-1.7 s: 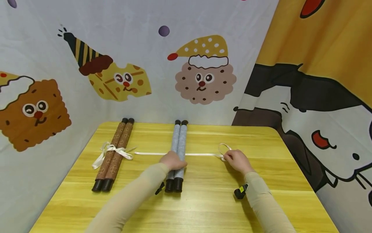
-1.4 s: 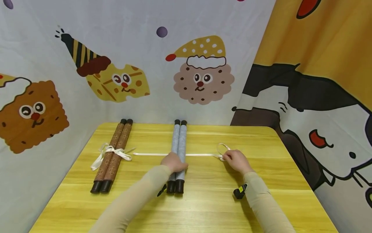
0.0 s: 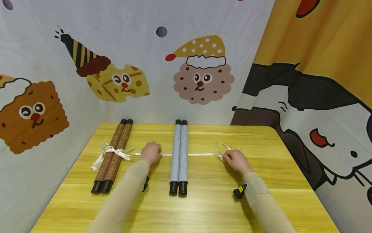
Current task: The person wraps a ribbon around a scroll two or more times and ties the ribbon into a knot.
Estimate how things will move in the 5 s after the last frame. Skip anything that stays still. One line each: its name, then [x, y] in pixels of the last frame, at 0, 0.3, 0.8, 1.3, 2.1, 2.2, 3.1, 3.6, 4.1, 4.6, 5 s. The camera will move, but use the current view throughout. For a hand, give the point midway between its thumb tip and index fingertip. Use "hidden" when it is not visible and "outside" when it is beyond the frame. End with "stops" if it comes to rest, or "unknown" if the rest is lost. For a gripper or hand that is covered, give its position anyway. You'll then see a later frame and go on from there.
left hand: [161, 156] [161, 157] [159, 148] [140, 139] [108, 132] [107, 132] [95, 135] [97, 136] [99, 132] [123, 138] [141, 143]
right hand: [225, 158] [225, 158] [225, 156] [230, 150] [241, 146] [242, 145] [250, 141] [250, 141] [245, 139] [236, 142] [227, 148]

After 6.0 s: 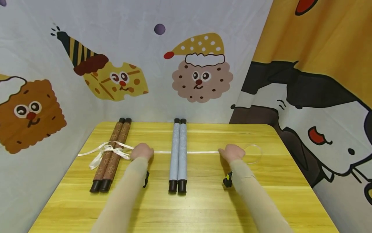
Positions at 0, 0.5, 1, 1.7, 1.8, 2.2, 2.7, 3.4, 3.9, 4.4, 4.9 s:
white ribbon: [190, 152] [190, 153] [190, 152] [190, 152] [190, 151] [190, 151] [190, 149] [184, 126] [184, 127] [185, 128] [184, 137]
left hand: [150, 152] [151, 153] [153, 146] [145, 137] [144, 135] [145, 128] [160, 123] [186, 132] [188, 133] [187, 138] [188, 143]
right hand: [224, 154] [222, 153] [221, 148] [223, 138] [224, 137] [222, 131] [213, 124] [187, 121] [184, 121] [184, 116] [176, 120]

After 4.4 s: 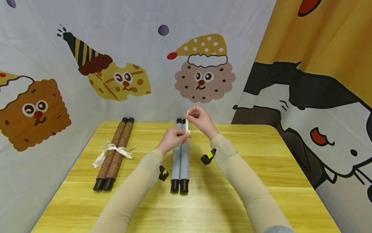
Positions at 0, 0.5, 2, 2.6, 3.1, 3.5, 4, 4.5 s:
white ribbon: [187, 128] [187, 137] [183, 131] stops
left hand: [190, 138] [190, 143] [185, 135] stops
right hand: [187, 115] [179, 120] [186, 129] [201, 122] [204, 130] [201, 129] [185, 131] [184, 133]

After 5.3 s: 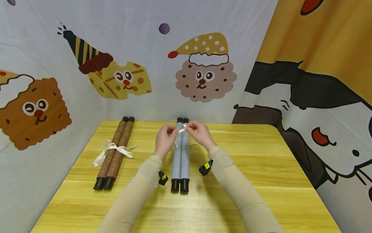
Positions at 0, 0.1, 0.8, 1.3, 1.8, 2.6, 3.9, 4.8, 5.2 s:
white ribbon: [181, 130] [181, 130] [180, 128] [182, 129] [182, 128] [182, 128] [182, 132] [182, 147] [182, 147]
left hand: [177, 130] [177, 131] [179, 134] [182, 136] [178, 134] [174, 129] [162, 132] [142, 142] [139, 145]
right hand: [187, 128] [187, 128] [186, 128] [185, 129] [189, 128] [188, 128] [196, 131] [213, 146] [213, 149]

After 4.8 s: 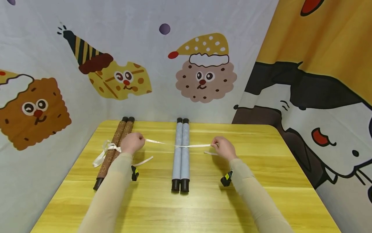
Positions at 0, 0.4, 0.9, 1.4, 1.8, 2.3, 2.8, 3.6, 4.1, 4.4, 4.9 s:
left hand: [142, 142] [140, 145] [142, 149] [145, 147] [153, 143] [166, 152] [163, 152] [177, 144] stops
right hand: [213, 146] [213, 150] [213, 152] [212, 154] [211, 154] [211, 154] [211, 155] [211, 155] [211, 155] [211, 155] [212, 149]

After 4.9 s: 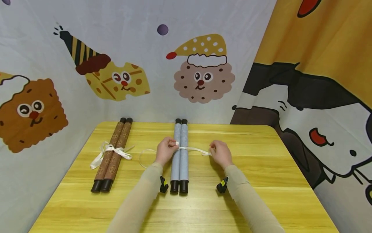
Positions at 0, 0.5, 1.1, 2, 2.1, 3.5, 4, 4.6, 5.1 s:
left hand: [178, 145] [178, 147] [178, 148] [178, 149] [178, 149] [178, 148] [179, 148] [169, 137] [171, 141]
right hand: [211, 149] [205, 156] [212, 144] [179, 109] [175, 111] [179, 141] [178, 147] stops

